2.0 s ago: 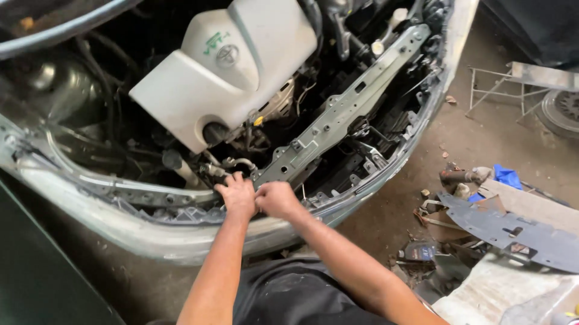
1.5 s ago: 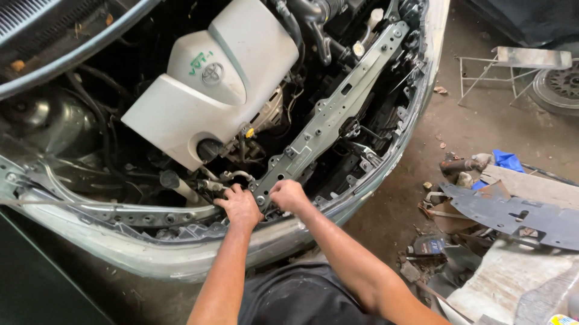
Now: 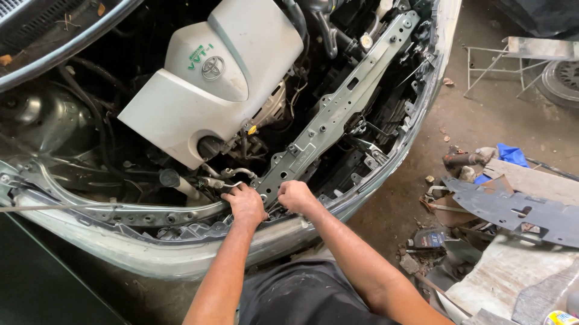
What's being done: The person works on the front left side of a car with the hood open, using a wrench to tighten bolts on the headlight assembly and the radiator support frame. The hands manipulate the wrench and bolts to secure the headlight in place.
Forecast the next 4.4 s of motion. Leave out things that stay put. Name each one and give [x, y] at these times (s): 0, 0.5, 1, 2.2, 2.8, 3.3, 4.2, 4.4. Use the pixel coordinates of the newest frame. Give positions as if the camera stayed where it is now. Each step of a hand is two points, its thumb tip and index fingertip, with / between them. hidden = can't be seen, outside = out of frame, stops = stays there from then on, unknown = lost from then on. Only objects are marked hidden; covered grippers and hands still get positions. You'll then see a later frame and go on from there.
small metal wrench: [273, 204] [273, 207] [272, 203] [264, 209] [269, 207] [270, 207] [263, 208] [261, 207]
left hand: [262, 215]/[246, 191] [263, 219]/[244, 194] [261, 218]/[245, 194] [253, 207]/[247, 190] [255, 208]/[248, 193] [259, 209]/[250, 193] [252, 214]/[243, 194] [255, 220]/[235, 198]
right hand: [281, 198]/[280, 197] [281, 197]/[280, 197] [280, 197]/[280, 196] [267, 203]/[268, 202] [278, 201]/[279, 199] [279, 198]/[280, 196] [273, 197]/[273, 194] [268, 198]/[267, 195]

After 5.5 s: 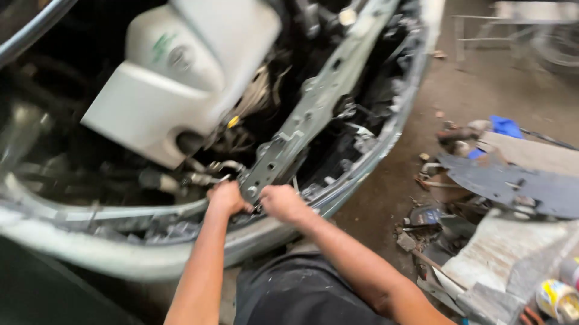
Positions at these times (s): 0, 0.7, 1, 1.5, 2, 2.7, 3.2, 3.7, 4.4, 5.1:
small metal wrench: [257, 203] [264, 204] [263, 203] [264, 205] [265, 206] [269, 205] [268, 206] stops
left hand: [251, 212]/[237, 190] [254, 211]/[244, 194] [256, 211]/[243, 193] [255, 209]/[245, 194] [257, 211]/[246, 194] [258, 212]/[248, 195] [258, 220]/[246, 195] stops
right hand: [263, 200]/[260, 198] [273, 195]/[272, 193] [272, 194]/[271, 193] [254, 219]/[253, 214] [274, 200]/[273, 197] [278, 197]/[278, 194] [276, 199]/[276, 196] [271, 200]/[271, 197] [252, 221]/[255, 219] [273, 199]/[273, 195]

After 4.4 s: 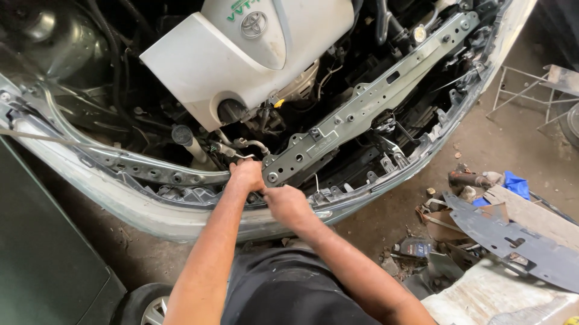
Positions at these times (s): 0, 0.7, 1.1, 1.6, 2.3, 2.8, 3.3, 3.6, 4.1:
right hand: [266, 197]/[268, 196] [288, 180]/[288, 176] [291, 180]/[290, 176] [277, 185]/[276, 182] [289, 179]/[289, 175] [270, 193]/[271, 193] [288, 177]/[288, 174] [289, 177]/[290, 174] [284, 179]/[284, 176]

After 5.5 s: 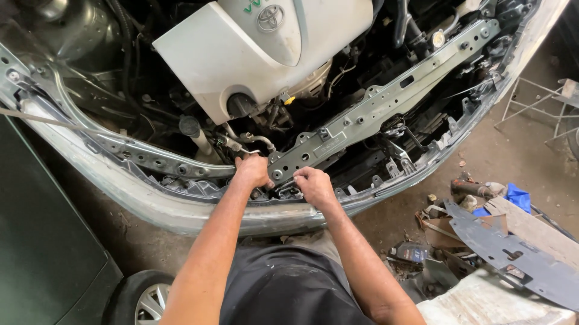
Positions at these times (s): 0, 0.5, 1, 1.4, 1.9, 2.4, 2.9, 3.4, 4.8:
right hand: [296, 178]/[296, 175] [283, 178]/[283, 177] [290, 175]/[290, 173] [292, 179]/[292, 176] [290, 179]/[291, 176] [283, 180]/[283, 176] [293, 177]/[294, 173] stops

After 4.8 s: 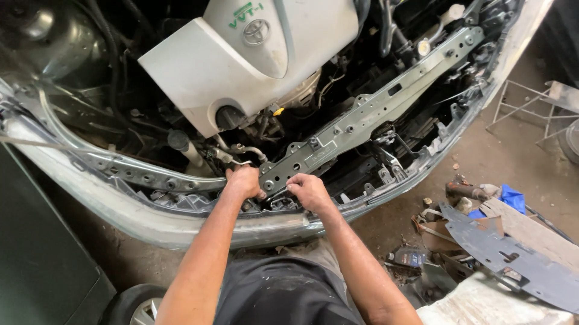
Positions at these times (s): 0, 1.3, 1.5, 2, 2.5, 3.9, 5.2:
right hand: [290, 186]/[290, 183] [289, 188]/[290, 184] [289, 187]/[291, 184] [266, 201]/[267, 201] [288, 187]/[288, 183] stops

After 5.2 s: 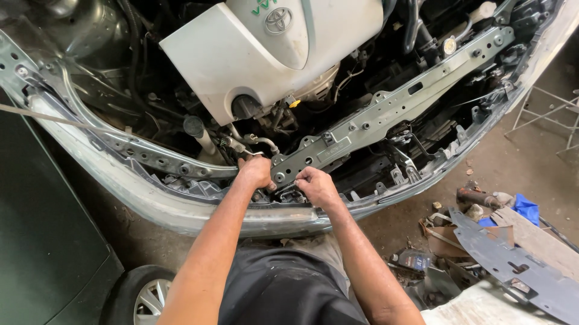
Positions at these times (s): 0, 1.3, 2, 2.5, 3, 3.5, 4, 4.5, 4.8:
right hand: [297, 182]/[299, 179] [299, 180]/[302, 177] [272, 200]/[272, 197] [297, 178]/[299, 176] [276, 197]/[275, 195] [297, 178]/[300, 175] [277, 197]/[277, 195] [297, 180]/[299, 177] [296, 180]/[297, 177]

